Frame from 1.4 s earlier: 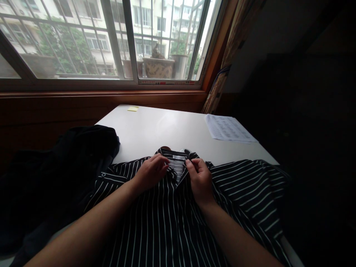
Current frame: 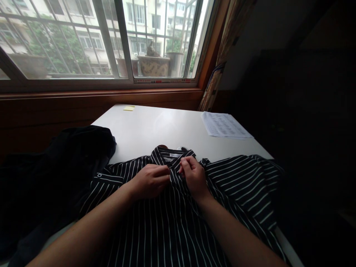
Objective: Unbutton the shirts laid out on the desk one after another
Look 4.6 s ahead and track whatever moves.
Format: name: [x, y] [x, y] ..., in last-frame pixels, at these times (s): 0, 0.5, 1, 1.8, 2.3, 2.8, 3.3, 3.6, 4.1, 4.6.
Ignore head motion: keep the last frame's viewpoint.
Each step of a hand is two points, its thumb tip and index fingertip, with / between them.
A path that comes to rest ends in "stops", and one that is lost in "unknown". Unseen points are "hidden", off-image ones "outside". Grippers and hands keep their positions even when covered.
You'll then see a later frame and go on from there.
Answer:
black shirt with white stripes: [174, 212] [171, 215] [173, 223] [174, 231] [177, 227] stops
left hand: [167, 181]/[168, 184] [169, 181]/[168, 183] [169, 179]/[166, 181] [174, 194]/[173, 195] [177, 192]/[173, 192] [178, 193]/[173, 194] [176, 194]/[172, 194] [177, 195]/[173, 195] [176, 195]/[171, 196] [179, 195]/[171, 198]
right hand: [183, 158]/[181, 166] [179, 163]/[179, 171] [180, 189]/[178, 189] [177, 196]/[177, 186] [178, 196]/[178, 193] [178, 196]/[179, 197] stops

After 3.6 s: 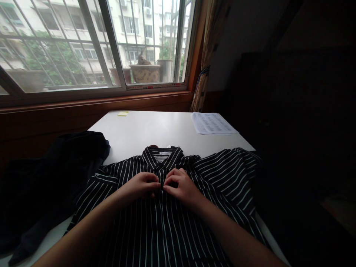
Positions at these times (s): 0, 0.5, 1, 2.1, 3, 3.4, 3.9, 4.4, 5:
left hand: [163, 185]/[160, 187] [162, 186]/[159, 189] [164, 186]/[159, 190] [155, 178]/[158, 177] [158, 184]/[161, 182] [157, 191]/[164, 190] [159, 202]/[165, 205] [163, 195]/[165, 198] [164, 206]/[161, 199]
right hand: [164, 188]/[165, 188] [166, 187]/[166, 189] [165, 186]/[166, 188] [169, 183]/[172, 188] [173, 176]/[175, 184] [177, 172]/[176, 177] [177, 171]/[176, 176] [167, 185]/[176, 197] [167, 198]/[169, 203]

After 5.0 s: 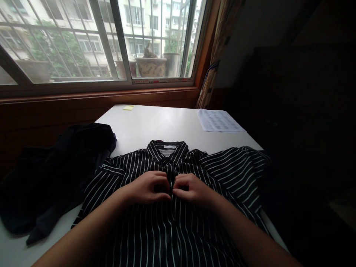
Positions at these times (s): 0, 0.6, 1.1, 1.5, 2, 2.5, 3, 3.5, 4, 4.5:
left hand: [171, 199]/[169, 192] [170, 193]/[167, 193] [171, 194]/[166, 194] [172, 194]/[167, 196] [171, 194]/[166, 197] [171, 194]/[165, 199] [167, 188]/[167, 192] [167, 182]/[162, 186] [161, 178]/[164, 175] [154, 164]/[154, 157]
right hand: [174, 191]/[176, 197] [174, 191]/[175, 193] [175, 188]/[176, 191] [174, 188]/[175, 190] [173, 188]/[175, 190] [173, 190]/[174, 192] [176, 186]/[178, 187] [175, 182]/[178, 185] [175, 182]/[174, 180] [180, 176]/[174, 171]

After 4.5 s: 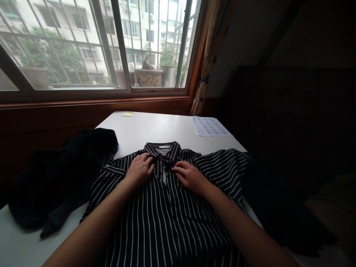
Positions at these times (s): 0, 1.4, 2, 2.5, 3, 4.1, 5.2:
black shirt with white stripes: [166, 203] [170, 192] [168, 191] [175, 198] [173, 207] [173, 203] [170, 199]
left hand: [154, 165]/[154, 159] [155, 164]/[159, 157] [127, 179]/[133, 168] [112, 207]/[125, 202] [144, 228]/[150, 230] [150, 183]/[155, 178] [161, 180]/[156, 184]
right hand: [177, 174]/[172, 170] [198, 155]/[190, 149] [198, 179]/[196, 171] [222, 182]/[213, 183] [181, 160]/[172, 156] [192, 162]/[185, 158] [161, 187]/[166, 195]

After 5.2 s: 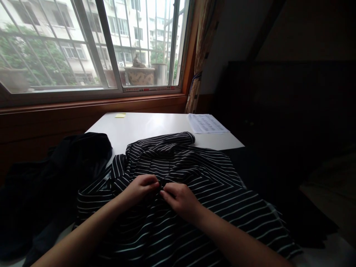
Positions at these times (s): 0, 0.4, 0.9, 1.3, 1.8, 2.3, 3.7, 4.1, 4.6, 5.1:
left hand: [162, 185]/[157, 189] [161, 184]/[158, 190] [162, 185]/[159, 192] [162, 184]/[159, 191] [162, 185]/[158, 192] [162, 186]/[159, 193] [160, 186]/[158, 190] [155, 173]/[154, 177] [149, 169]/[149, 173] [148, 170]/[148, 168]
right hand: [163, 192]/[168, 201] [164, 191]/[169, 199] [164, 194]/[164, 198] [164, 194]/[167, 202] [163, 196]/[165, 203] [163, 198]/[165, 204] [167, 194]/[169, 200] [166, 201]/[170, 208] [172, 183]/[172, 174] [171, 181]/[168, 180]

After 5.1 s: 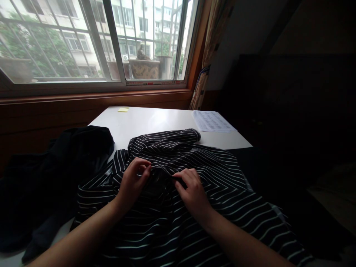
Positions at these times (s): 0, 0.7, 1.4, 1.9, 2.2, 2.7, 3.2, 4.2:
left hand: [151, 168]/[151, 166] [164, 180]/[162, 183] [168, 186]/[165, 187] [166, 184]/[160, 191] [167, 184]/[162, 190] [166, 183]/[162, 189] [160, 173]/[158, 178] [166, 184]/[165, 184]
right hand: [175, 180]/[172, 179] [172, 187]/[172, 183] [171, 187]/[168, 187] [170, 190]/[168, 193] [169, 192]/[167, 194] [170, 195]/[167, 196] [169, 203]/[168, 203] [173, 183]/[170, 183]

